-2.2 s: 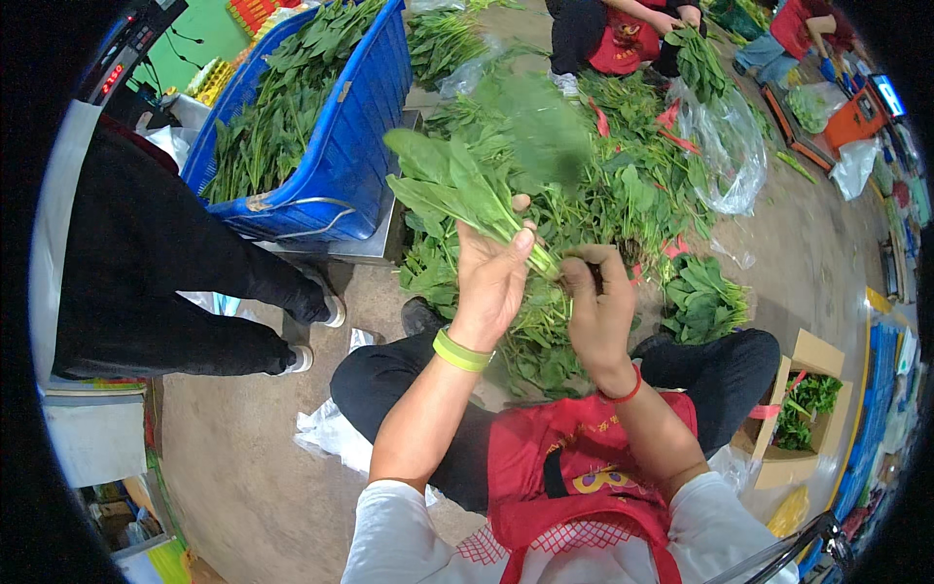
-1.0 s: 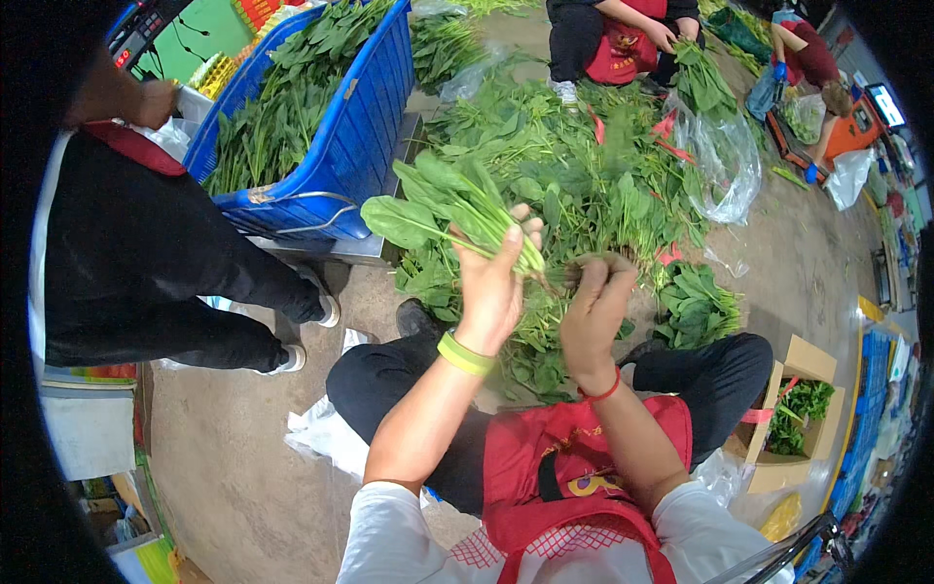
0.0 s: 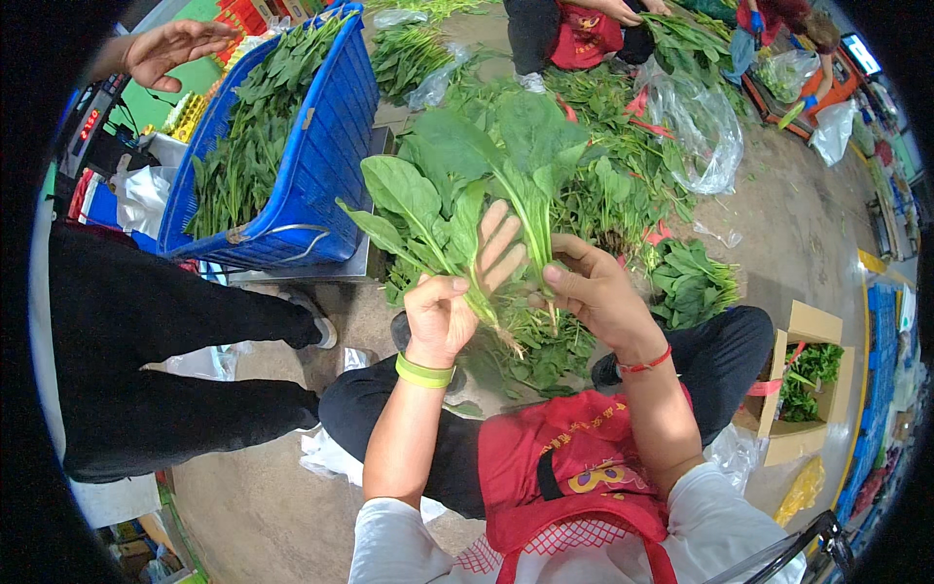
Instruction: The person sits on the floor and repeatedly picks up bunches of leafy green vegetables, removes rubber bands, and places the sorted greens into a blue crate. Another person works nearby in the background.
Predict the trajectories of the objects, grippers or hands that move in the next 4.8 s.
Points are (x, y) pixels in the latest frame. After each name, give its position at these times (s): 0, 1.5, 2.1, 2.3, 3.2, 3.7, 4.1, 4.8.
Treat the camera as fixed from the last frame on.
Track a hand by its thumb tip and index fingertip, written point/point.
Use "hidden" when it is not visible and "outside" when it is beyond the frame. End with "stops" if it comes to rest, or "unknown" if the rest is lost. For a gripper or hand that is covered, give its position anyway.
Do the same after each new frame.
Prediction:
bunch of leafy spinach: (479, 212) (473, 210) (477, 205) (452, 218) (439, 234) (439, 227) (425, 143) (194, 204)
left hand: (463, 286)/(482, 203) (501, 260)/(478, 222) (514, 263)/(517, 238) (491, 246)/(499, 234) (447, 234)/(469, 227) (452, 235)/(470, 231) (446, 209)/(426, 186) (448, 157)/(442, 140)
right hand: (549, 270)/(533, 246) (521, 287)/(505, 277) (524, 237)/(533, 236) (553, 230)/(550, 233) (524, 283)/(518, 261) (549, 265)/(546, 266) (537, 321)/(534, 294) (562, 350)/(567, 332)

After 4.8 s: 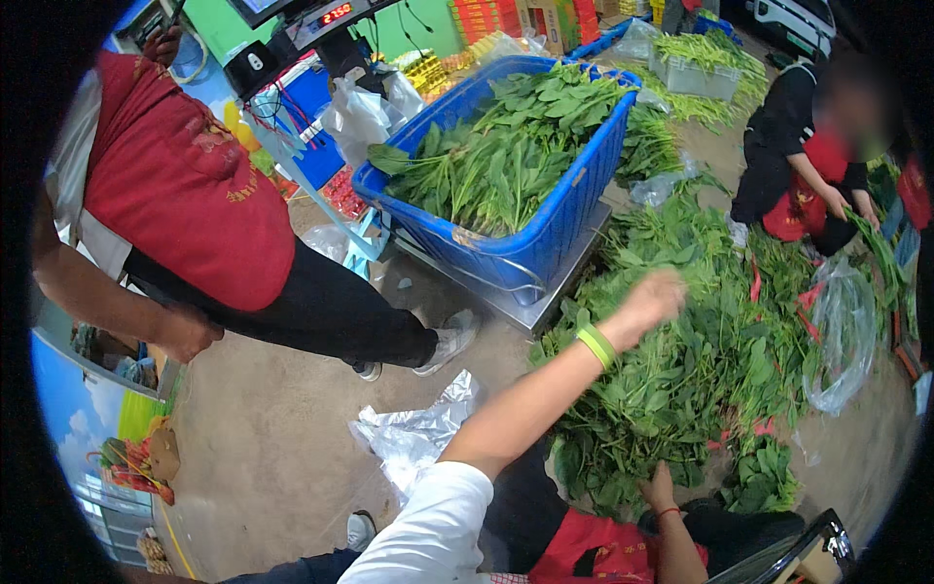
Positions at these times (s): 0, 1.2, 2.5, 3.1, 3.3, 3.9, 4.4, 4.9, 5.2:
long-stemmed spinach bunch: hidden (750, 374) (785, 339) (661, 335) (656, 351) (662, 341) (677, 362) (663, 355) (668, 357)
left hand: (683, 294)/(679, 271) (673, 422)/(697, 391) (713, 434)/(726, 407) (703, 414)/(704, 390) (701, 407)/(701, 385) (704, 409)/(708, 386) (702, 425)/(717, 386) (705, 410)/(713, 384) (703, 408)/(711, 384)
right hand: (640, 481)/(654, 469) (731, 405)/(742, 403) (766, 416)/(767, 405) (711, 435)/(725, 423) (713, 428)/(724, 424) (748, 409)/(730, 409) (716, 430)/(720, 413) (719, 438)/(731, 428) (742, 418)/(748, 412)

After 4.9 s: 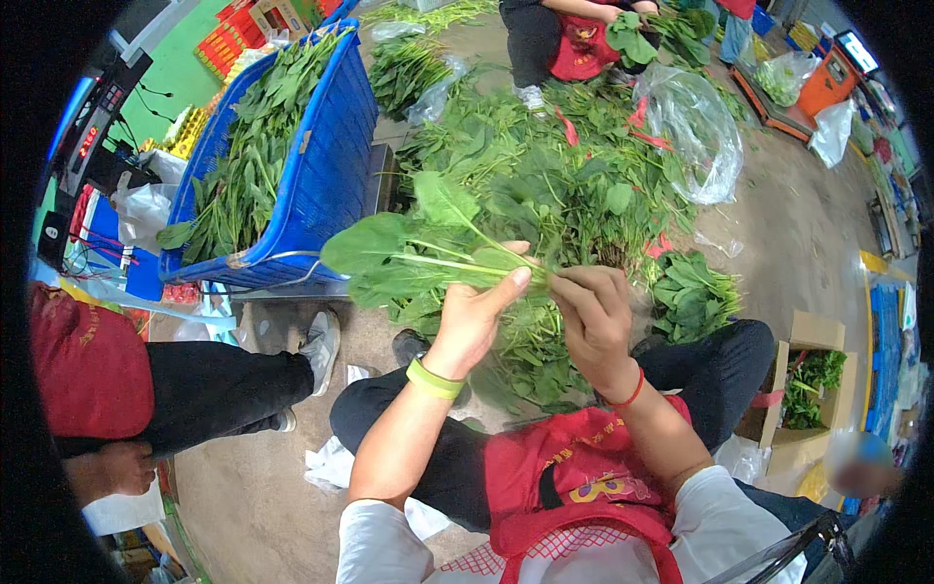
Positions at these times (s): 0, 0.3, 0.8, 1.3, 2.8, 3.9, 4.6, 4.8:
broad-leaved spinach bunch: hidden hidden hidden hidden hidden (636, 217) (600, 181) (557, 173)
left hand: (523, 275)/(521, 245) (518, 274)/(519, 246) (525, 279)/(522, 257) (526, 267)/(520, 247) (455, 237)/(453, 209) (542, 270)/(539, 264) (557, 280)/(560, 261) (555, 288)/(563, 258)
right hand: (561, 293)/(562, 277) (577, 258)/(586, 249) (552, 288)/(554, 281) (579, 243)/(570, 244) (569, 341)/(574, 333) (640, 244)/(642, 249) (641, 234)/(634, 217) (594, 261)/(595, 237)

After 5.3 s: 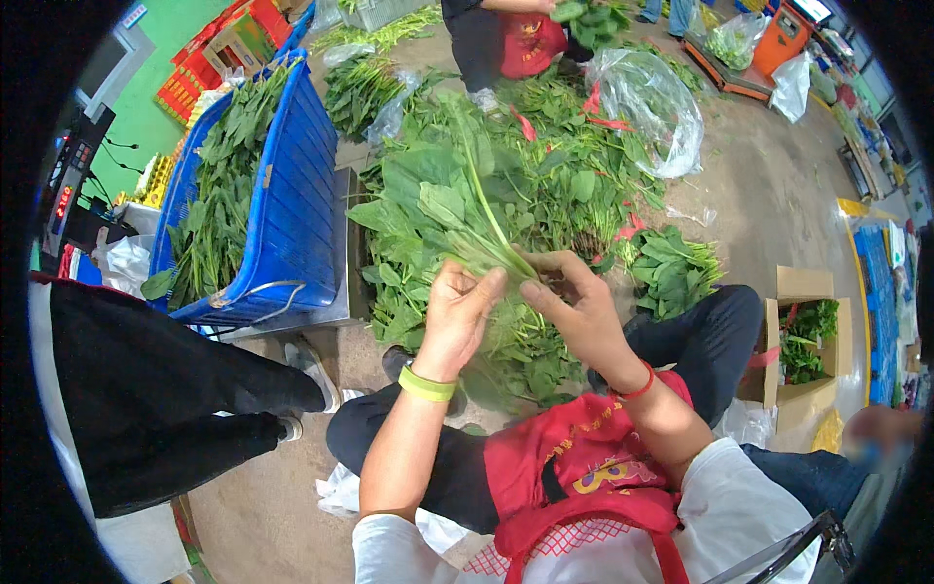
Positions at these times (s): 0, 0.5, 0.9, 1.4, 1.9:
broad-leaved spinach bunch: (452, 216) (444, 209) (422, 223) (444, 238) (417, 225)
left hand: (499, 271)/(499, 244) (508, 279)/(496, 237) (501, 278)/(483, 249) (489, 280)/(469, 240) (495, 289)/(478, 236)
right hand: (527, 291)/(527, 264) (535, 285)/(535, 269) (524, 280)/(524, 265) (539, 245)/(541, 232) (518, 297)/(516, 272)

